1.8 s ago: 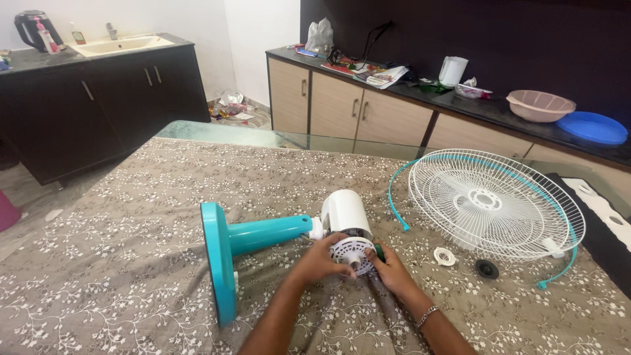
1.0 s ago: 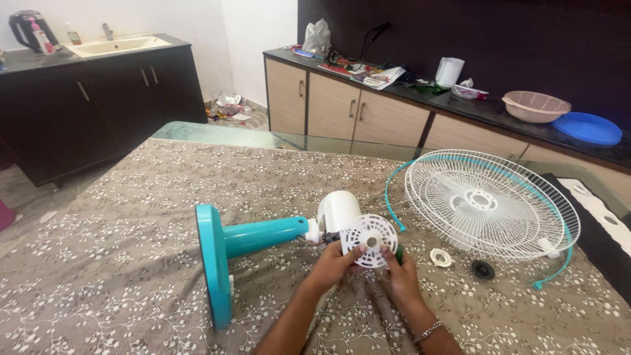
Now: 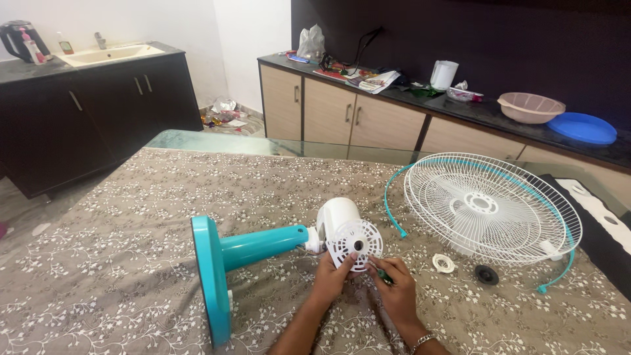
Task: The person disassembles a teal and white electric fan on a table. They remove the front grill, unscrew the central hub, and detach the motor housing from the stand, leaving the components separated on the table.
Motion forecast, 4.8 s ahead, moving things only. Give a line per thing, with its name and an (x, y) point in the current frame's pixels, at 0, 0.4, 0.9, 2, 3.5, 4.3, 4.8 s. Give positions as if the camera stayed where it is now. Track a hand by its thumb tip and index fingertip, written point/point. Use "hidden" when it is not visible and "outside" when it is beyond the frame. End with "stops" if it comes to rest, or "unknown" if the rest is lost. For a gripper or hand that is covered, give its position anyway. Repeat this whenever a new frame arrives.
white perforated round motor cover: (356, 245) (361, 248) (358, 248) (355, 247) (420, 235) (425, 241) (425, 242)
green-handled screwdriver: (385, 276) (382, 275) (419, 258) (424, 264) (443, 260) (420, 261) (418, 259)
left hand: (353, 254)/(356, 249) (358, 259)/(359, 255) (356, 258)/(356, 254) (354, 256)/(354, 250) (353, 258)/(349, 253) (303, 248)/(299, 251) (294, 239)/(295, 242)
right hand: (368, 270)/(370, 257) (368, 271)/(370, 259) (404, 255)/(402, 251) (409, 268)/(411, 260) (436, 258)/(430, 246) (412, 260)/(408, 259) (414, 260)/(411, 247)

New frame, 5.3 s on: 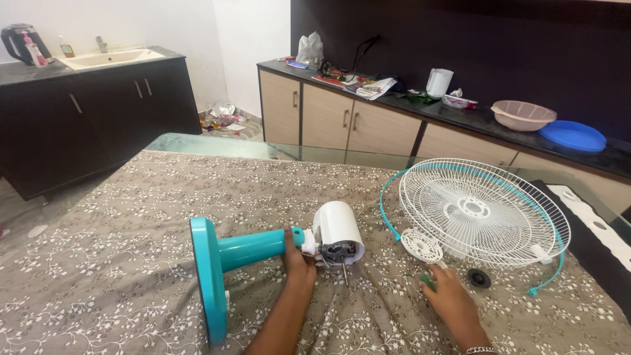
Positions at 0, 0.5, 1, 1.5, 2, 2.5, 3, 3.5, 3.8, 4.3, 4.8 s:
teal fan stand with motor: (260, 246) (257, 242) (254, 222) (253, 223) (248, 222) (248, 223) (247, 231) (255, 232) (265, 233) (261, 233) (263, 227)
white cylindrical motor housing: (338, 226) (341, 233) (347, 255) (347, 259) (346, 265) (352, 260) (359, 251) (434, 198) (480, 200) (480, 218) (466, 222)
green-handled screwdriver: (427, 281) (428, 284) (428, 289) (430, 295) stops
left hand: (286, 229)/(292, 232) (280, 225)/(288, 228) (278, 214)/(302, 225) (277, 219)/(301, 228) (270, 215)/(297, 223) (269, 219)/(296, 223) (266, 226)/(290, 224) (278, 228)/(301, 226) (292, 229)/(311, 229) (290, 226)/(303, 232) (294, 223)/(304, 236)
right hand: (423, 282)/(430, 266) (396, 269)/(401, 264) (392, 247)/(361, 221) (380, 259)/(369, 223) (361, 294)/(367, 233) (365, 295)/(375, 229) (377, 271)/(376, 227) (446, 230)/(462, 185) (476, 226)/(520, 202) (474, 239)/(524, 221) (390, 255)/(398, 256)

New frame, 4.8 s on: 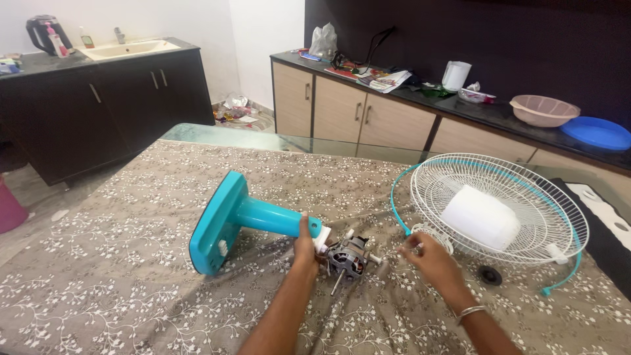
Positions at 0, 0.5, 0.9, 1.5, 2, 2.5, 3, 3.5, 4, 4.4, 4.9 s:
left hand: (304, 216)/(314, 229) (315, 222)/(320, 238) (314, 226)/(316, 233) (317, 235)/(300, 245) (371, 248)/(367, 237) (369, 249)/(364, 241) (372, 257)/(362, 244) stops
right hand: (401, 250)/(408, 251) (378, 265)/(380, 259) (377, 263)/(383, 260) (379, 260)/(386, 259) (379, 262)/(387, 255) (380, 260)/(384, 263) (375, 271)/(379, 258) (375, 271)/(381, 259) (377, 269)/(382, 258) stops

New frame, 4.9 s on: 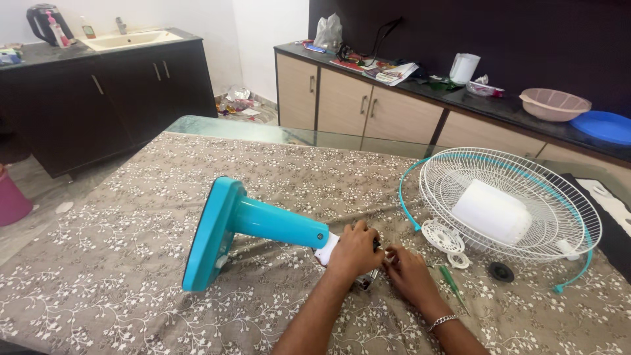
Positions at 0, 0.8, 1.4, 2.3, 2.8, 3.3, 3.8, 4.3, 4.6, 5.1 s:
small white oscillation knob: (388, 259) (388, 259) hidden hidden hidden (386, 264) (386, 263) (388, 260) (389, 258) (429, 253)
right hand: (384, 263)/(389, 250) (383, 266)/(388, 251) (385, 264)/(386, 249) (383, 265)/(386, 257) (383, 264)/(385, 253) (381, 267)/(387, 248) (383, 265)/(385, 250) (385, 266)/(385, 258) (389, 264)/(390, 257) (427, 255)/(432, 248)

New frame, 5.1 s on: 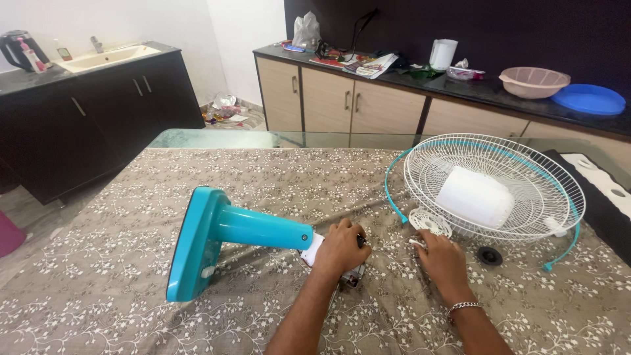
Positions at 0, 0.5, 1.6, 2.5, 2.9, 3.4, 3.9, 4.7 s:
teal fan stand with motor: (262, 229) (262, 228) (263, 221) (271, 209) stops
green-handled screwdriver: hidden hidden hidden (438, 268) (459, 246) (392, 240) (375, 255) (373, 255)
left hand: (366, 249)/(361, 237) (365, 249)/(359, 237) (294, 251)/(292, 250) (293, 213)/(297, 222) (297, 221)/(282, 233) (366, 253)/(363, 241) (356, 250)/(355, 238) (357, 251)/(358, 239)
right hand: (415, 245)/(420, 237) (424, 237)/(426, 240) (412, 243)/(417, 244) (439, 279)/(445, 274) (448, 250)/(445, 249) (391, 248)/(388, 239) (377, 261)/(368, 256) (377, 257)/(371, 255)

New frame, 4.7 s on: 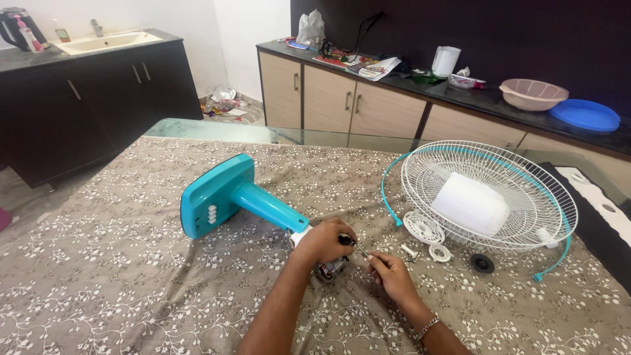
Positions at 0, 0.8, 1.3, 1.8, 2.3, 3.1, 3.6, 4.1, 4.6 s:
left hand: (351, 251)/(353, 239) (348, 238)/(351, 237) (347, 239)/(349, 238) (346, 237)/(348, 237) (346, 236)/(348, 237) (348, 245)/(351, 238) (352, 253)/(350, 239) stops

